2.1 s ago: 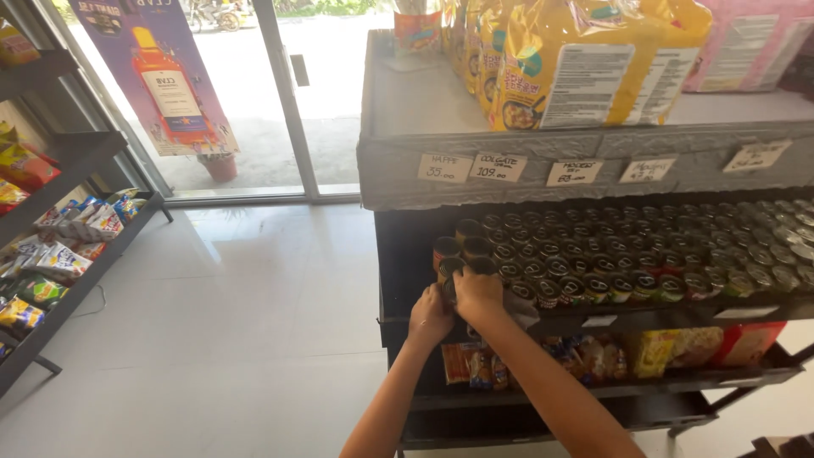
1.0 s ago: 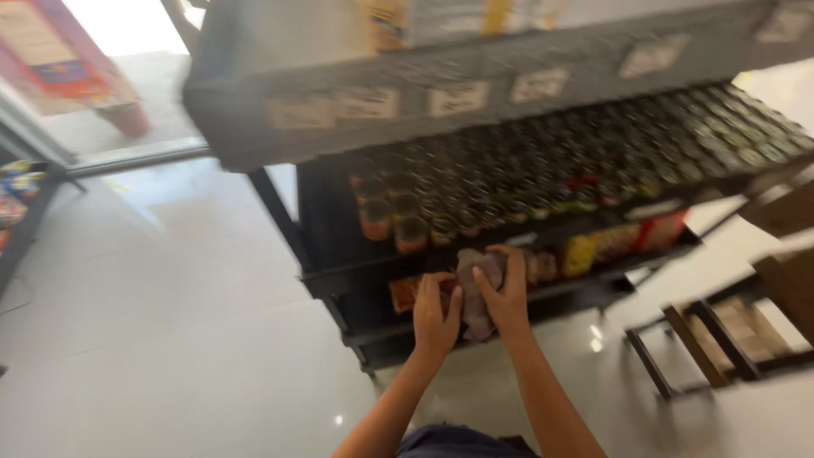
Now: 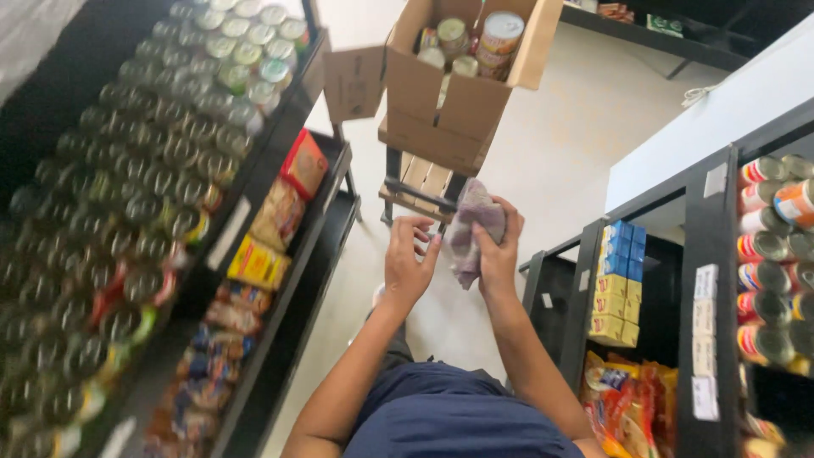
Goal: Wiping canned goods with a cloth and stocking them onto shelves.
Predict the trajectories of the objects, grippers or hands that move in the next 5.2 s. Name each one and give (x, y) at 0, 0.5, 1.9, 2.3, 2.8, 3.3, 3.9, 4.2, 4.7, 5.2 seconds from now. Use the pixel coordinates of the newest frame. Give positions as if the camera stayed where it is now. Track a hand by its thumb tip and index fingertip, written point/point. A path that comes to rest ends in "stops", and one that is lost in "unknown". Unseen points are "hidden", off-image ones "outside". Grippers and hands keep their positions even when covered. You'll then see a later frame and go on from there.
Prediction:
purple-grey cloth: (472, 232) (517, 58) (478, 9) outside (472, 47) (515, 138) (510, 301) (505, 320) outside outside
can with yellow and red label: (431, 60) (431, 60) outside (435, 21) (461, 86) (492, 166) (485, 266) (468, 307) (404, 440) outside
left hand: (439, 240)/(430, 225) (416, 43)/(416, 33) outside (448, 35)/outside (477, 105)/(476, 52) (503, 194)/(506, 160) (498, 302)/(468, 198) (475, 341)/(470, 232) outside/(409, 355) outside/(447, 449)
right hand: (476, 226)/(493, 204) (521, 55)/(546, 39) outside outside (462, 23)/(473, 34) (497, 141)/(508, 127) (496, 299)/(511, 279) (485, 327)/(498, 305) outside/(446, 452) outside

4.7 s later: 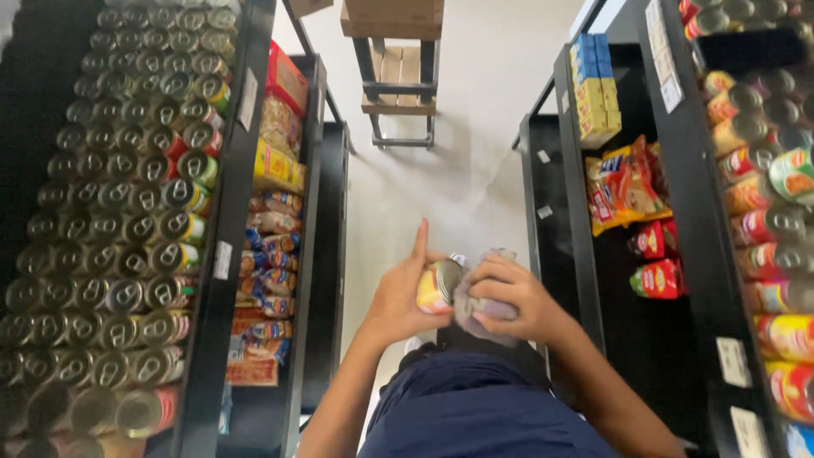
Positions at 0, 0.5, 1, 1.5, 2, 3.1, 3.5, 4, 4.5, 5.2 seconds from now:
purple-grey cloth: (486, 299) (516, 337) (561, 427) outside outside outside outside outside (220, 449) outside
can with yellow and red label: (439, 288) (462, 318) (499, 385) (543, 453) outside outside outside outside outside outside
left hand: (450, 315)/(421, 219) (469, 313)/(481, 300) (485, 375)/(493, 346) (538, 445)/(538, 409) outside/(598, 450) outside/(454, 446) outside outside outside outside
right hand: (483, 314)/(478, 289) (456, 356)/(458, 328) (540, 435)/(546, 413) (596, 430)/(597, 416) outside outside/(520, 447) outside outside outside/(192, 440) outside

